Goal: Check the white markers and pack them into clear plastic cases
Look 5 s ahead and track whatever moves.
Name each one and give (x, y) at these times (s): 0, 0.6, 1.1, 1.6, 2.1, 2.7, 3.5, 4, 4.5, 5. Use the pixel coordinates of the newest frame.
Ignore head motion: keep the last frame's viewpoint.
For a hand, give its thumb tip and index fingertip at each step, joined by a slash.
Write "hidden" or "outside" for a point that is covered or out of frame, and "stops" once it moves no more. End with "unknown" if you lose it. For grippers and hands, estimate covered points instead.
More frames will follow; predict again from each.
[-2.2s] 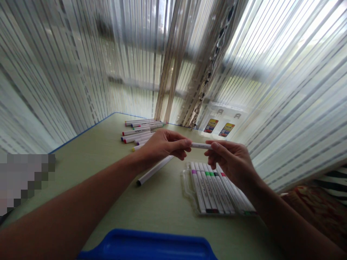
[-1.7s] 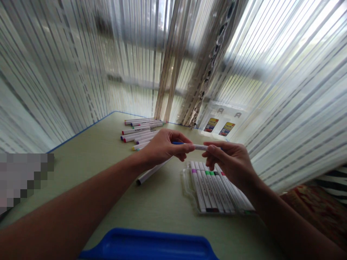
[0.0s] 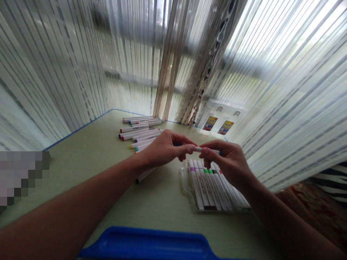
white marker with blue ends: (200, 149) (194, 142) (193, 143) (198, 149) (197, 143) (198, 145) (200, 136) (203, 136) (199, 139) (195, 147)
left hand: (198, 150)/(198, 150) (193, 139)/(189, 145) (196, 142)/(190, 145) (201, 152)/(197, 151) (194, 144)/(191, 147) (196, 146)/(194, 147) (185, 134)/(189, 132) (186, 135)/(189, 134) (189, 141)/(187, 141) (196, 150)/(192, 152)
right hand: (201, 150)/(200, 151) (211, 143)/(202, 141) (207, 148)/(201, 143) (200, 151)/(200, 149) (210, 146)/(203, 140) (209, 142)/(204, 144) (220, 136)/(212, 135) (222, 138)/(216, 135) (216, 140)/(211, 138) (203, 148)/(202, 148)

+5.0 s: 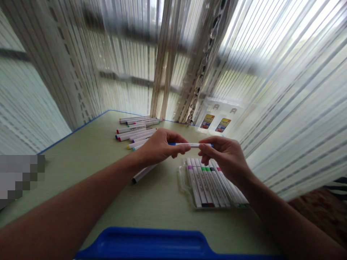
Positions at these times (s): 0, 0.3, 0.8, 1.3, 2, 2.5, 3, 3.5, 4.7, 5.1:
white marker with blue ends: (191, 145) (194, 148) (194, 146) (191, 143) (200, 135) (202, 137) (197, 138) (192, 142) (191, 143) (188, 138)
left hand: (192, 149)/(189, 150) (197, 153)/(194, 154) (193, 149)/(193, 150) (189, 143)/(187, 148) (184, 136)/(188, 133) (188, 141)/(193, 133) (185, 135)/(186, 137) (189, 142)/(185, 142) (191, 144)/(187, 142) (181, 132)/(181, 135)
right hand: (199, 147)/(199, 146) (193, 154)/(197, 151) (198, 147)/(196, 146) (208, 142)/(199, 141) (217, 135)/(209, 133) (214, 137)/(209, 134) (211, 136)/(207, 137) (202, 142)/(200, 142) (195, 149)/(195, 148) (202, 143)/(198, 139)

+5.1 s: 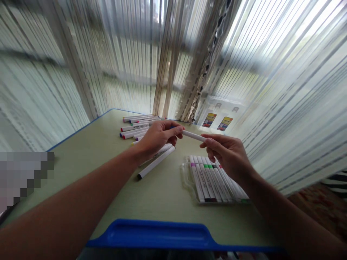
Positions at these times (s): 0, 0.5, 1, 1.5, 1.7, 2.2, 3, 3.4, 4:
white marker with blue ends: (191, 135) (196, 132) (200, 129) (200, 133) (198, 133) (195, 137) (198, 146) (197, 143) (198, 135)
left hand: (185, 129)/(184, 132) (179, 123)/(184, 127) (184, 125)/(192, 126) (186, 132)/(190, 132) (188, 135)/(190, 135) (192, 139)/(190, 138) (199, 149)/(196, 153) (196, 145)/(193, 148) (188, 132)/(190, 135)
right hand: (205, 140)/(201, 136) (214, 135)/(205, 131) (217, 130)/(211, 129) (216, 130)/(210, 132) (213, 132)/(208, 133) (207, 136)/(204, 139) (197, 150)/(198, 150) (202, 143)/(198, 142) (216, 134)/(203, 132)

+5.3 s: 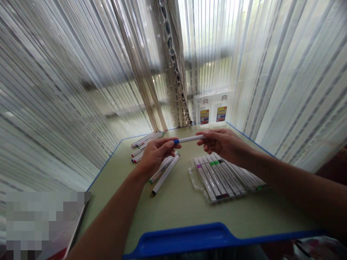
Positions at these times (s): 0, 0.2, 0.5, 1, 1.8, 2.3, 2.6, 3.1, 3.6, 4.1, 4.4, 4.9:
white marker with blue ends: (189, 139) (190, 140) (189, 145) (195, 149) (193, 149) (188, 145) (185, 145) (187, 139) (190, 137) (188, 138) (189, 141) (189, 148)
left hand: (176, 143)/(179, 140) (178, 145)/(179, 143) (183, 149)/(182, 147) (194, 154)/(190, 153) (193, 152)/(194, 149) (183, 144)/(183, 143) (178, 142)/(180, 142) (174, 140)/(178, 140) (174, 141)/(181, 137) (177, 142)/(181, 139) (182, 144)/(184, 142) (190, 150)/(190, 150)
right hand: (201, 134)/(197, 135) (200, 136)/(196, 137) (196, 142)/(193, 142) (192, 152)/(195, 152) (192, 151)/(195, 151) (194, 149)/(192, 144) (195, 149)/(191, 143) (201, 135)/(195, 136) (206, 129)/(201, 132) (200, 133)/(201, 138) (198, 136)/(200, 142) (193, 149)/(199, 147)

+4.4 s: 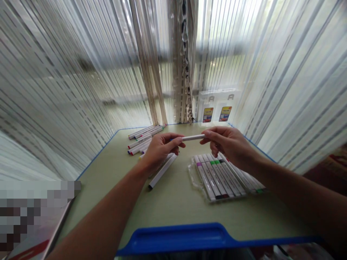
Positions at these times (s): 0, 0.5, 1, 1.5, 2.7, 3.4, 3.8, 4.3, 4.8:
white marker with blue ends: (192, 137) (192, 144) (195, 146) (194, 141) (198, 133) (193, 137) (192, 140) (195, 146) (194, 146)
left hand: (185, 140)/(186, 138) (193, 147)/(192, 147) (197, 149)/(196, 149) (191, 142)/(190, 148) (184, 139)/(189, 132) (184, 139)/(185, 141) (187, 141)/(185, 143) (195, 148)/(192, 150) (196, 148)/(194, 148)
right hand: (203, 133)/(204, 139) (197, 145)/(202, 145) (194, 149)/(201, 147) (206, 133)/(199, 136) (214, 127)/(210, 128) (206, 131)/(205, 134) (201, 138)/(202, 139) (196, 148)/(201, 148) (194, 149)/(199, 149)

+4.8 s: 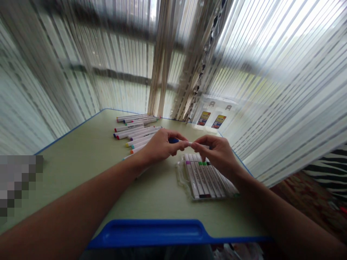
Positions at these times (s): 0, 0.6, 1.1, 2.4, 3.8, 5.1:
white marker with blue ends: (190, 144) (184, 135) (182, 134) (186, 139) (194, 144) (195, 145)
left hand: (192, 145)/(188, 146) (183, 126)/(179, 135) (174, 124)/(174, 129) (191, 136)/(189, 130) (200, 150)/(198, 141) (190, 153)/(189, 152)
right hand: (190, 146)/(193, 148) (203, 136)/(194, 136) (201, 140)/(195, 137) (186, 152)/(185, 152) (189, 149)/(187, 146) (198, 150)/(197, 145)

